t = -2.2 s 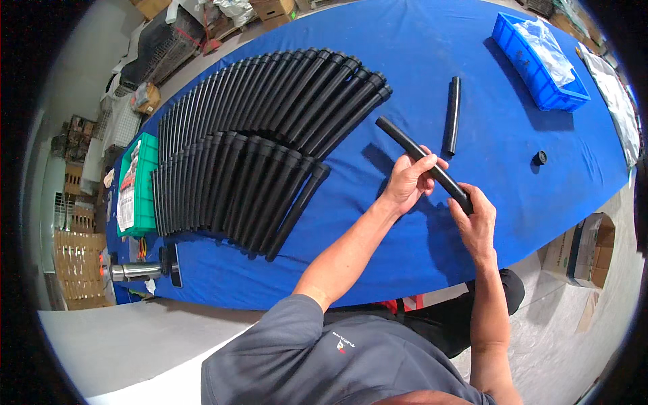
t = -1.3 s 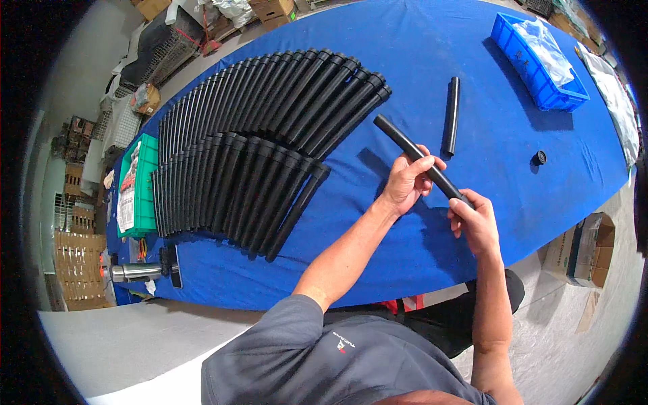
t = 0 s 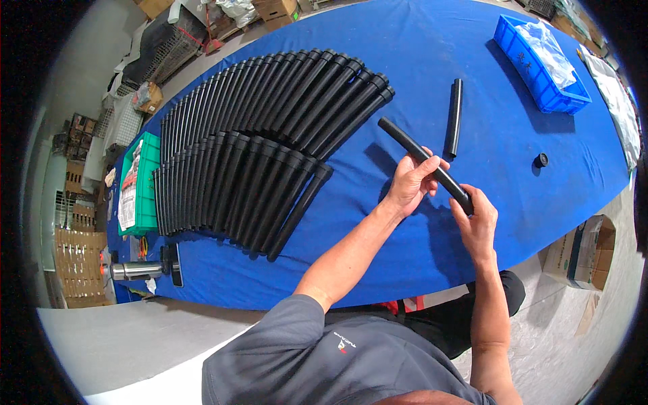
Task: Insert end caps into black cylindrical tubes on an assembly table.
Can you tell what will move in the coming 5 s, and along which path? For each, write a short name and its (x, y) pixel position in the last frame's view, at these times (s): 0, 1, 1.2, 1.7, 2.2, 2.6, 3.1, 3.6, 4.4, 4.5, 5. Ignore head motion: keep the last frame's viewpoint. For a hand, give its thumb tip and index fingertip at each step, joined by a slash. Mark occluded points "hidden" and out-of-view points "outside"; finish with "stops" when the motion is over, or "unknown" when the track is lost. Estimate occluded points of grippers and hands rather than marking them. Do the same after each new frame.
right hand: (453, 197)/(461, 187) (452, 201)/(454, 195) (453, 201)/(451, 197) (458, 194)/(462, 188) (456, 198)/(452, 198) (455, 200)/(454, 195) (460, 195)/(462, 187) stops

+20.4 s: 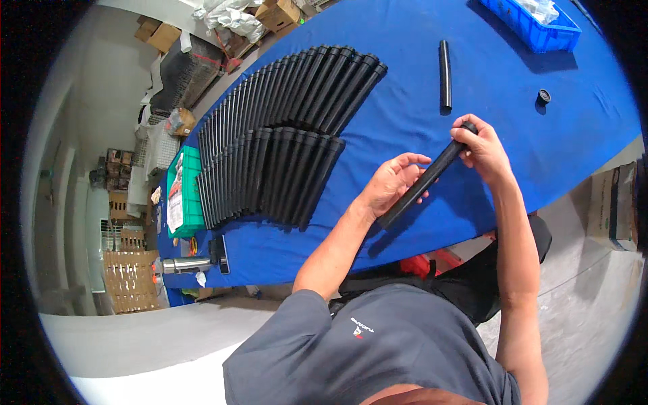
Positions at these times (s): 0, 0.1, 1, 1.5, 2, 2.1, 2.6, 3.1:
black tube with end cap: (430, 175) (424, 179) (355, 182) (360, 182) (358, 181) (359, 180) (410, 178) (410, 178)
left hand: (416, 168)/(428, 160) (421, 176)/(423, 163) (337, 180)/(331, 166) (331, 181)/(325, 163) (335, 181)/(329, 163) (335, 180)/(329, 164) (405, 113)/(397, 95) (436, 92)/(436, 77)
right hand: (453, 128)/(456, 130) (440, 137)/(443, 136) (406, 156)/(416, 134) (402, 160)/(409, 138) (407, 160)/(414, 142) (405, 160)/(412, 142) (419, 135)/(424, 122) (453, 103)/(454, 97)

